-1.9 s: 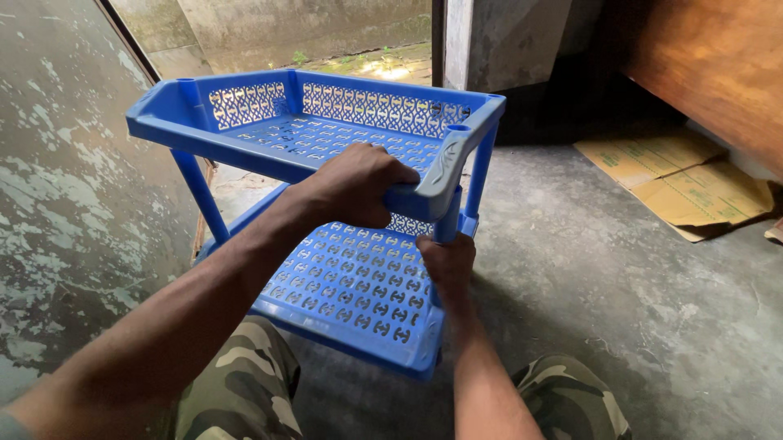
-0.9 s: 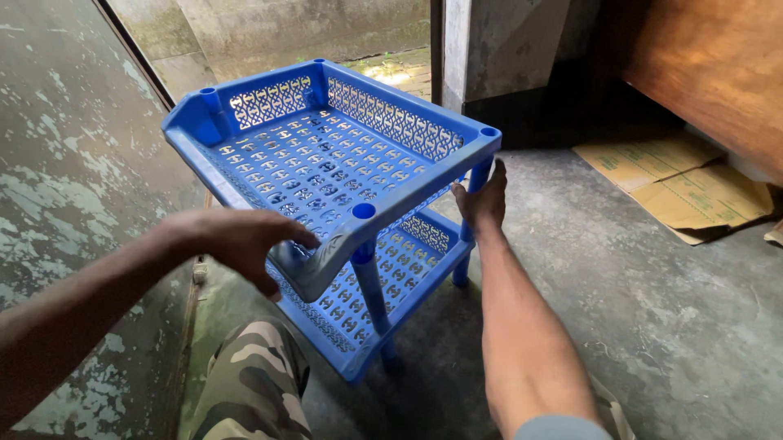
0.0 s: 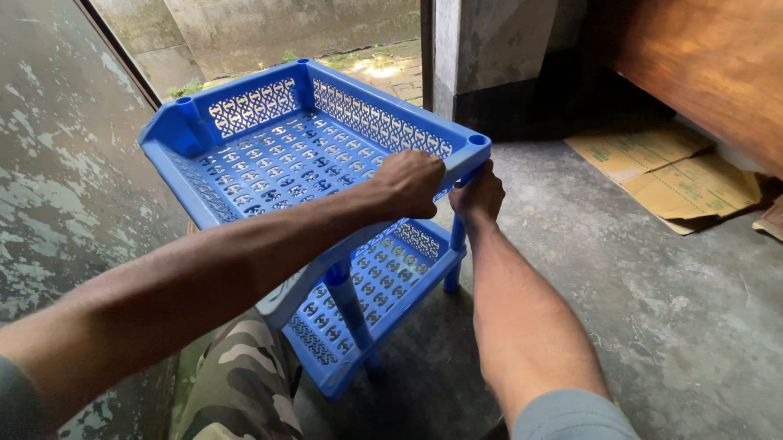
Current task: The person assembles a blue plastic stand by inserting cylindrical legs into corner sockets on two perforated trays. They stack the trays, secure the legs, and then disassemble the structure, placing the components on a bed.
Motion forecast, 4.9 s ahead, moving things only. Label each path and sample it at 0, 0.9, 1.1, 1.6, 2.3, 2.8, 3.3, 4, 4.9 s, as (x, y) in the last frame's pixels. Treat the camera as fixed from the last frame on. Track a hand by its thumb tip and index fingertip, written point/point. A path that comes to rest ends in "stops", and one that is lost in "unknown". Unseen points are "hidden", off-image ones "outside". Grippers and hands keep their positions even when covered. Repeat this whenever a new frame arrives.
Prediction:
blue perforated plastic tray: (306, 174) (291, 194) (292, 193) (292, 194) (318, 169) (353, 148) (350, 148) (357, 142) (358, 110)
blue perforated tray with upright legs: (357, 284) (331, 285) (331, 284) (329, 287) (344, 281) (359, 262) (355, 260) (360, 256) (366, 241)
left hand: (420, 204)/(420, 191) (426, 247)/(410, 224) (415, 238)/(409, 219) (404, 237)/(411, 223) (420, 220)/(430, 206) (383, 240)/(407, 230) (430, 305)/(412, 271) (462, 263)/(480, 257) (505, 235)/(517, 224)
right hand: (453, 180)/(475, 162) (403, 235)/(409, 216) (412, 237)/(416, 225) (414, 262)/(413, 240) (429, 246)/(433, 238) (414, 260)/(421, 262) (388, 261)/(392, 229) (386, 227)/(384, 226) (385, 172)/(405, 157)

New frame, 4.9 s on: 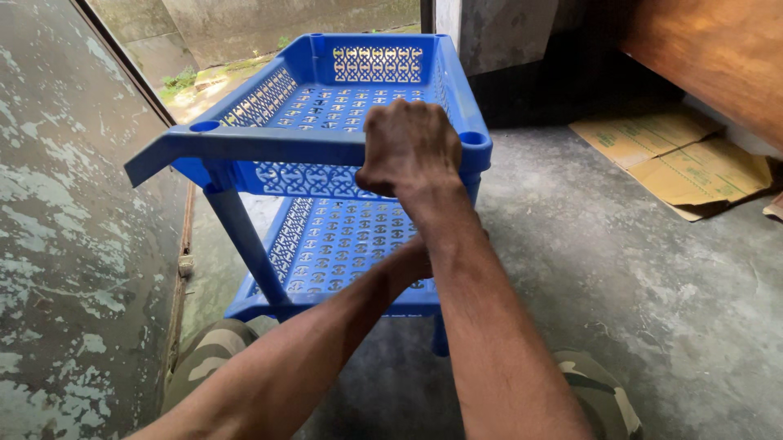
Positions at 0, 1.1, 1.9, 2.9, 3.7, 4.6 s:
blue perforated plastic tray: (343, 116) (323, 145) (385, 110) (425, 85) (422, 98) (404, 103)
blue perforated tray with upright legs: (355, 242) (314, 265) (395, 222) (420, 194) (413, 195) (406, 206)
left hand: (490, 232)/(502, 221) (407, 302)/(408, 269) (273, 152)/(267, 155) (473, 188)/(481, 169) (468, 188)/(474, 174) (480, 188)/(469, 190)
right hand: (372, 174)/(391, 159) (329, 261)/(331, 221) (475, 134)/(474, 138) (478, 225)/(477, 202) (460, 198)/(470, 191) (465, 223)/(476, 214)

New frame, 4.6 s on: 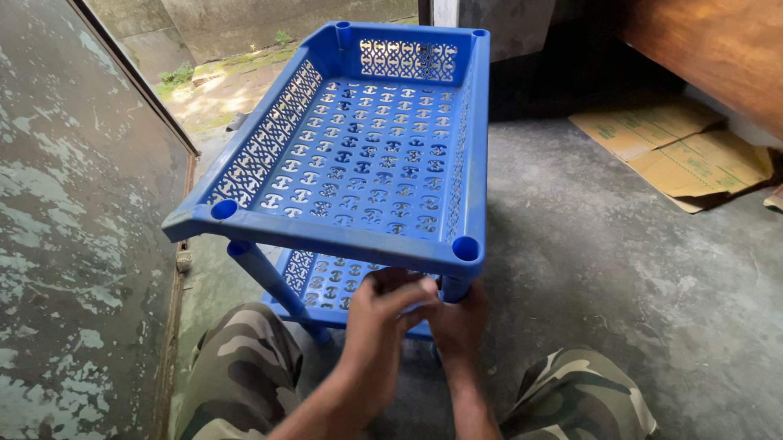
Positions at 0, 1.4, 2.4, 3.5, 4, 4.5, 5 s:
blue perforated plastic tray: (365, 149) (355, 145) (420, 126) (404, 163) (387, 173) (368, 183) (350, 195)
blue perforated tray with upright legs: (361, 271) (334, 266) (391, 244) (371, 267) stops
left hand: (429, 278)/(423, 267) (358, 209)/(388, 210) (332, 180)/(334, 187) (316, 206)/(318, 202) (237, 220)/(255, 227) (154, 196)/(167, 208) (154, 173)/(173, 164)
right hand: (431, 282)/(444, 270) (406, 271)/(410, 277) (406, 283)/(412, 293) (463, 162)/(439, 171) (538, 161)/(507, 176) (669, 214)/(577, 217) (529, 233)/(539, 245)

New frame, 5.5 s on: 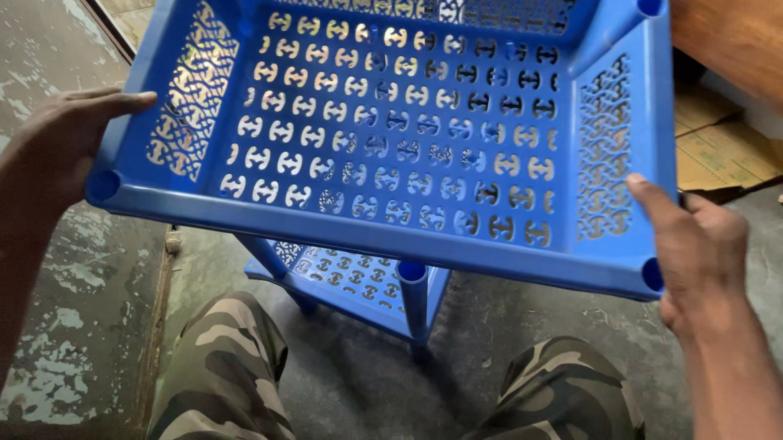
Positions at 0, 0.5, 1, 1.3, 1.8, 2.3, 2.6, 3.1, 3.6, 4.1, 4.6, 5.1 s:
blue perforated plastic tray: (391, 128) (419, 181) (410, 199) (417, 215) (408, 240) (514, 204) (557, 220) (717, 246) outside outside outside outside
left hand: (145, 126)/(163, 102) (181, 138)/(198, 133) (163, 147)/(177, 165) (151, 158)/(162, 186) (84, 144)/(107, 194) (220, 81)/(229, 119) (274, 75)/(278, 113) (442, 35)/(429, 75) (535, 26)/(514, 67) (587, 29)/(557, 71) (687, 1)/(641, 38) outside/(711, 33)
right hand: (634, 188)/(633, 196) (689, 236)/(666, 242) (691, 272)/(670, 283) (740, 307)/(713, 321) outside/(756, 407) outside outside outside outside outside outside outside

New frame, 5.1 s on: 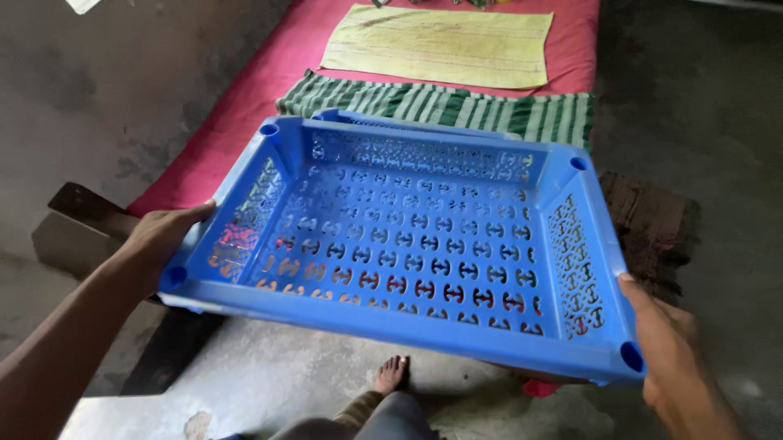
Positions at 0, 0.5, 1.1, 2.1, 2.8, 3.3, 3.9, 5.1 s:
blue perforated plastic tray: (401, 242) (402, 195) (397, 170) (409, 176) (412, 175) (416, 166) (429, 150) (432, 132)
left hand: (213, 205)/(218, 228) (230, 145)/(230, 170) (237, 133)/(247, 142) (248, 180)/(252, 187) (257, 176)/(254, 182) (266, 177)/(266, 184) (291, 194)/(272, 186) (269, 378)/(275, 357)
right hand: (629, 283)/(617, 296) (610, 242)/(605, 257) (548, 198)/(547, 206) (537, 186)/(533, 199) (521, 207)/(528, 214) (518, 212)/(541, 216) (458, 196)/(490, 140) (375, 318)/(379, 301)

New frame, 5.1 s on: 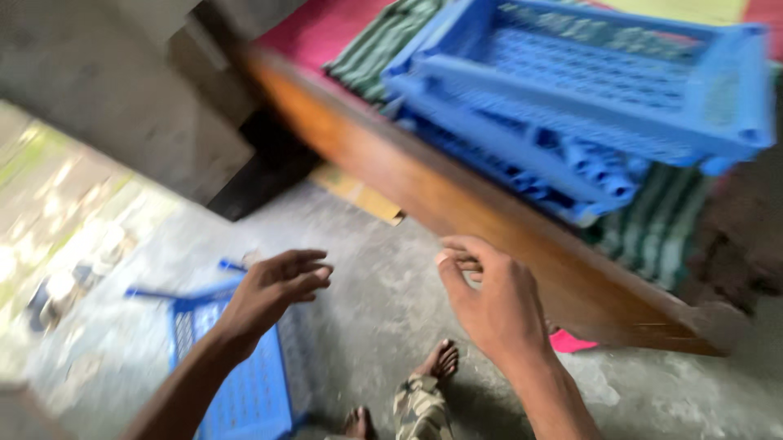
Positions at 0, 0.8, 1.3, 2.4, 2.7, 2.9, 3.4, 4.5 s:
left hand: (320, 273)/(326, 256) outside/(209, 435) outside (309, 411)/(311, 386) (314, 405)/(317, 384) (317, 401)/(318, 386) (321, 400)/(314, 394) (308, 418)/(301, 407)
right hand: (442, 258)/(447, 243) (295, 397)/(301, 378) outside (268, 419)/(270, 409) (273, 417)/(272, 414) (276, 412)/(274, 416) (306, 389)/(289, 390) (298, 405)/(296, 384)

